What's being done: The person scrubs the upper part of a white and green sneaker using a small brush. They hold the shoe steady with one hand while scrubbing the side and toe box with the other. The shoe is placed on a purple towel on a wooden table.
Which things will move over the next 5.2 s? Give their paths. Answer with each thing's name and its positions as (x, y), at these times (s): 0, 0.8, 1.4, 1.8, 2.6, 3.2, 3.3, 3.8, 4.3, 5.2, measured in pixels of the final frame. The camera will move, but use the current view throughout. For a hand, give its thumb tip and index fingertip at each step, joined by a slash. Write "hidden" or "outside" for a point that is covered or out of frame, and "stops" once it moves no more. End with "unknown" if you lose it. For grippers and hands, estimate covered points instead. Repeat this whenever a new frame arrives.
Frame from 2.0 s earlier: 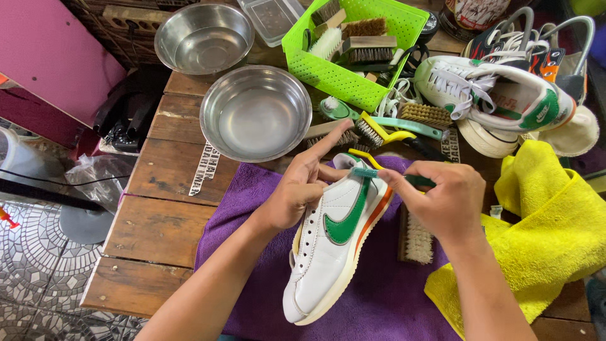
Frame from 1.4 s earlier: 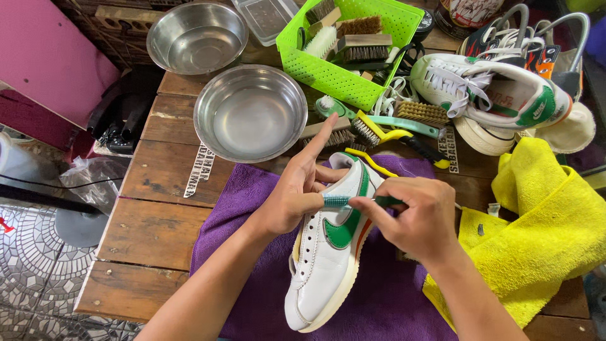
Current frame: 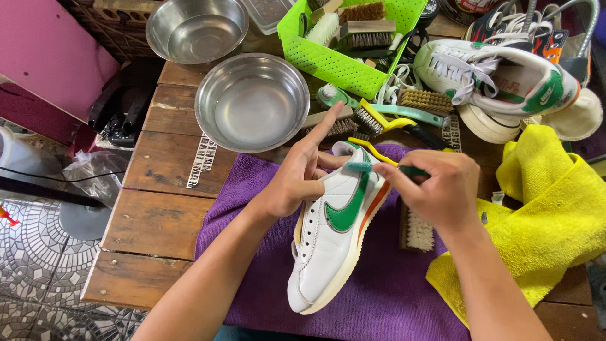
teal toothbrush: (392, 170) (393, 172) (385, 182) (385, 182) (414, 163) (411, 164) (409, 165) (399, 183) stops
left hand: (319, 192)/(342, 105) (315, 188)/(343, 106) (315, 185)/(345, 111) (316, 186)/(346, 110) (326, 178)/(349, 116) (336, 166)/(338, 154) (336, 165)/(340, 163) (339, 167)/(348, 175) (341, 165)/(350, 170) (341, 165)/(351, 170)
right hand: (375, 161)/(399, 183) (374, 166)/(402, 183) (365, 176)/(394, 188) (366, 173)/(392, 190) (399, 143)/(419, 173) (393, 150)/(418, 173) (394, 151)/(419, 172) (376, 178)/(409, 182) (374, 181)/(408, 185) (373, 179)/(405, 185)

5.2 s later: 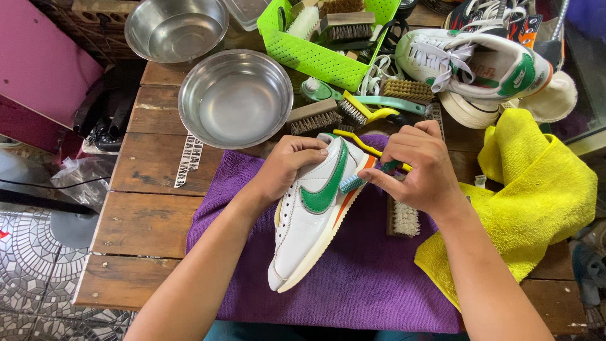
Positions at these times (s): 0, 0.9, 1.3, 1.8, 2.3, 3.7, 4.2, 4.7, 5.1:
teal toothbrush: (381, 170) (379, 168) (391, 153) (375, 173) (383, 167) (354, 187) (330, 217) (373, 163) (393, 151)
right hand: (356, 168)/(388, 172) (353, 169)/(385, 163) (363, 159)/(397, 151) (351, 189)/(381, 169) (359, 177)/(393, 163) (332, 195)/(362, 184) (311, 225)/(338, 207) (353, 166)/(382, 158) (372, 148)/(396, 149)

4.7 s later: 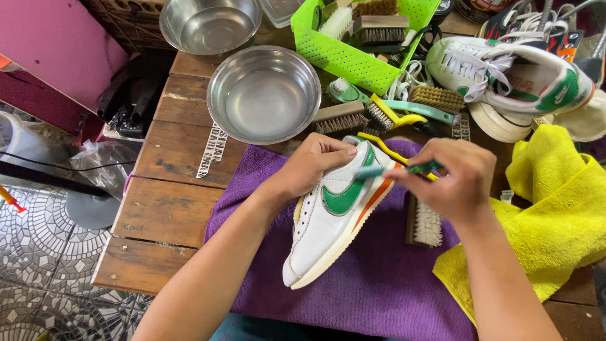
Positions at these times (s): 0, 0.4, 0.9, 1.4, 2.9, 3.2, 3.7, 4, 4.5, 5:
unlaced white sneaker with green swoosh: (334, 210) (338, 216) (340, 223) (340, 226) (337, 226) (336, 228) (338, 221) stops
teal toothbrush: (402, 170) (423, 159) (428, 161) (417, 161) (439, 154) (422, 170) (441, 154) (432, 164) (425, 155) (415, 167)
left hand: (356, 158)/(367, 161) (357, 161)/(371, 159) (366, 176)/(384, 181) (368, 210)/(386, 177) (355, 223)/(375, 204) (360, 222)/(378, 197) (356, 204)/(374, 182) (357, 193)/(371, 173) (361, 190)/(375, 168) (360, 189)/(372, 167)
right hand: (382, 171)/(412, 165) (402, 154)/(426, 157) (402, 165)/(432, 161) (401, 153)/(419, 159) (429, 142)/(437, 156) (406, 167)/(422, 169) (435, 135)/(432, 157) (410, 157)/(425, 166) (408, 146)/(429, 162) (396, 161)/(413, 174)

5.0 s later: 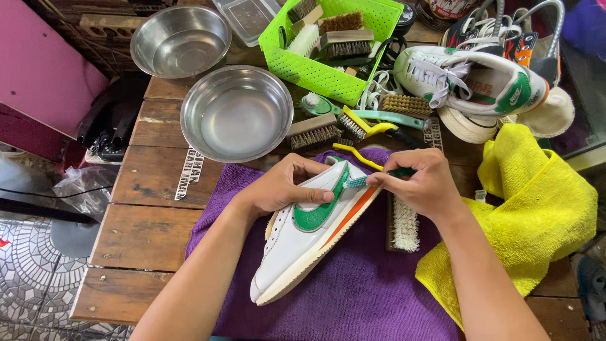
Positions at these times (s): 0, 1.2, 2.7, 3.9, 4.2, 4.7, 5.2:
teal toothbrush: (385, 175) (381, 184) (390, 164) (399, 166) (382, 176) (365, 216) (342, 238)
left hand: (334, 201)/(346, 177) (335, 200)/(347, 176) (336, 202)/(349, 180) (329, 174)/(306, 192) (327, 179)/(316, 200) (322, 159)/(307, 187) (331, 169)/(310, 192)
right hand: (366, 170)/(384, 182) (358, 186)/(387, 187) (374, 157)/(395, 163) (374, 166)/(408, 165) (360, 178)/(388, 171) (340, 235)/(367, 207) (310, 265)/(345, 230)

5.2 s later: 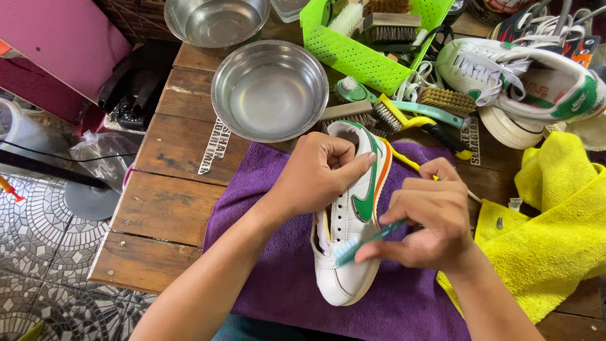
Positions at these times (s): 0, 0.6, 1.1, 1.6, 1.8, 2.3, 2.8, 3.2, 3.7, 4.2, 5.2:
unlaced white sneaker with green swoosh: (347, 214) (362, 217) (352, 212) (354, 219) (354, 219) (355, 219) (355, 224) (347, 226) (344, 226) (343, 229) (351, 227)
teal toothbrush: (382, 232) (405, 212) (386, 239) (396, 230) (412, 212) (429, 187) (448, 140) (343, 95) (339, 98) (338, 101) (375, 126)
left hand: (372, 159)/(346, 180) (381, 173)/(343, 191) (379, 167)/(337, 184) (393, 185)/(348, 192) (392, 183)/(349, 193) (390, 178)/(348, 191) (388, 179)/(341, 191) (379, 176)/(346, 201) stops
right hand: (346, 256)/(383, 224) (374, 231)/(414, 205) (352, 264)/(393, 233) (357, 255)/(398, 225) (382, 225)/(419, 205) (401, 196)/(443, 185) (434, 129)/(448, 142) (346, 91)/(349, 98) (335, 93)/(345, 104) (334, 96)/(346, 105) (368, 126)/(366, 127)

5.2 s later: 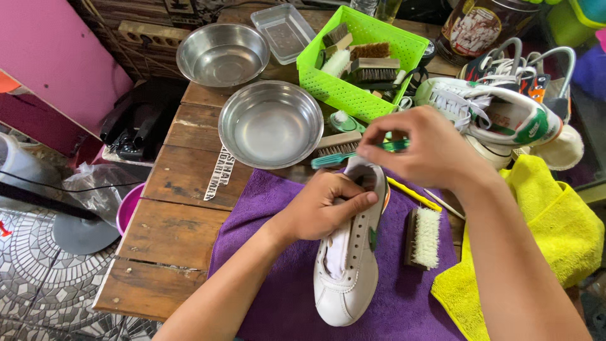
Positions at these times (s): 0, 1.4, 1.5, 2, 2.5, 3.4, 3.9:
teal toothbrush: (367, 152) (418, 211) (409, 222) (410, 218) (398, 250) (393, 266) (419, 201)
left hand: (375, 198)/(346, 221) (389, 199)/(352, 217) (386, 196)/(348, 211) (385, 198)/(350, 217) (386, 199)/(346, 216) (383, 196)/(344, 213) (382, 189)/(344, 211)
right hand: (362, 152)/(360, 153) (396, 213)/(422, 208) (390, 231)/(412, 214) (393, 222)/(418, 213) (374, 261)/(405, 242) (357, 300)/(393, 274) (395, 208)/(421, 201)

